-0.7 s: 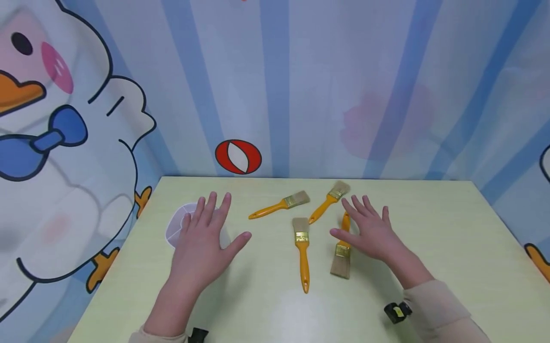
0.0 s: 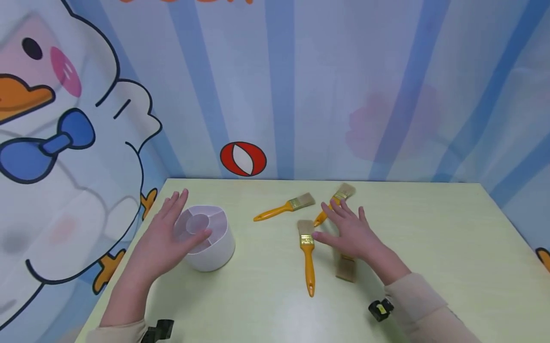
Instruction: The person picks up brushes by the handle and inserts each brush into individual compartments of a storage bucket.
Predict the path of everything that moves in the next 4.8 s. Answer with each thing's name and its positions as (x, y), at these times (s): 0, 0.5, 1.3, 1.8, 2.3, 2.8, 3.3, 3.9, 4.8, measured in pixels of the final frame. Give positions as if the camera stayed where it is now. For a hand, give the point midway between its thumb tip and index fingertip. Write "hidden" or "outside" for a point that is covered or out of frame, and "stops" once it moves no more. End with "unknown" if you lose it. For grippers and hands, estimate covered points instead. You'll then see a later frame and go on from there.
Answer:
yellow-handled paintbrush: (287, 207) (287, 207) (287, 207) (287, 207) (285, 208) (282, 209) (282, 211) (281, 215) (280, 220)
white compartmented storage bucket: (206, 237) (206, 237) (199, 231) (196, 230) stops
left hand: (205, 206) (189, 213) (194, 225) stops
right hand: (314, 216) (302, 215) (287, 212) (278, 213) (277, 216) (277, 214) (278, 212) (274, 212) (275, 218)

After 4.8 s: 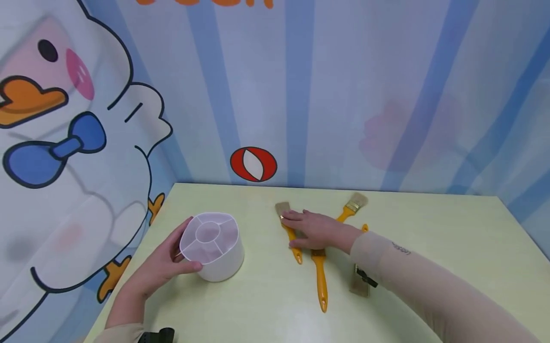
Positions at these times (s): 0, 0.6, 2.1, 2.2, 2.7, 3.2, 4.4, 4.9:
yellow-handled paintbrush: (290, 230) (290, 227) (287, 225) (287, 226) (285, 224) (287, 228) (235, 196) (227, 213)
right hand: (284, 228) (285, 225) (287, 229) (286, 228) (289, 226) (292, 223) (237, 201) (231, 215)

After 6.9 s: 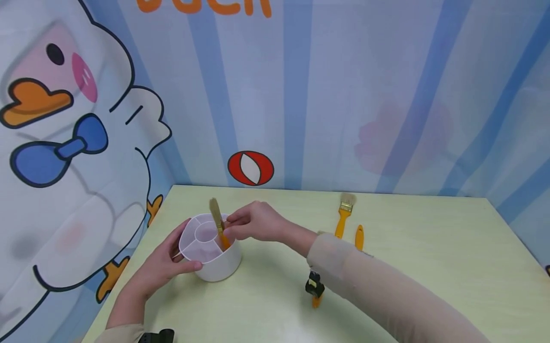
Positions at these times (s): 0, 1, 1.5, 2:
right hand: (229, 224) (265, 213) (281, 216) (302, 220)

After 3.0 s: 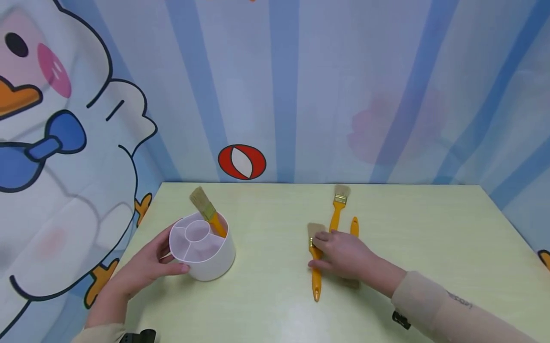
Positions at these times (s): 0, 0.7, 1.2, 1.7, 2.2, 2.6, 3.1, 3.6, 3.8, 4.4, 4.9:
yellow-handled paintbrush: (315, 255) (305, 246) (301, 237) (302, 235) (304, 232) (305, 231) (305, 232) (301, 231) (302, 232) (284, 218) (249, 195)
right hand: (309, 247) (296, 237) (294, 231) (297, 232) (299, 227) (304, 229) (304, 229) (303, 230) (303, 229) (284, 218) (250, 199)

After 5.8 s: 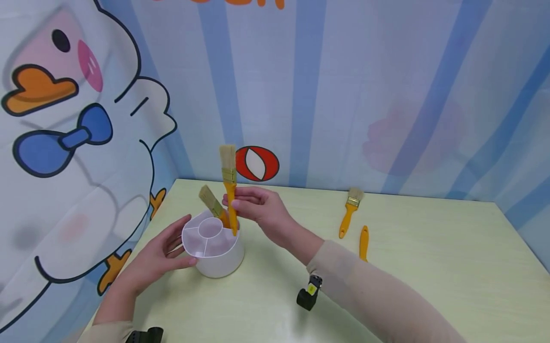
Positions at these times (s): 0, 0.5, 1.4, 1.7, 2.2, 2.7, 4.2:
yellow-handled paintbrush: (230, 190) (219, 191) (213, 213) (212, 214) (203, 215) (206, 230) (206, 232)
right hand: (234, 195) (223, 195) (217, 211) (215, 211) (209, 214) (207, 217) (321, 201)

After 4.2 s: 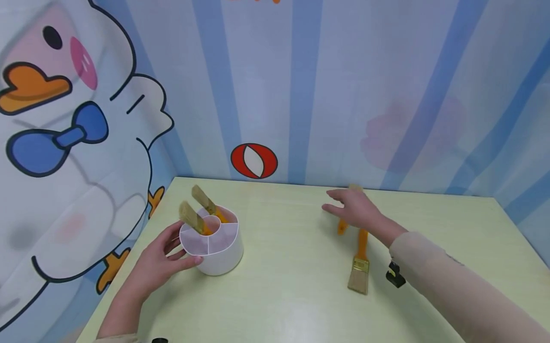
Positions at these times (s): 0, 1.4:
right hand: (320, 198) (331, 219)

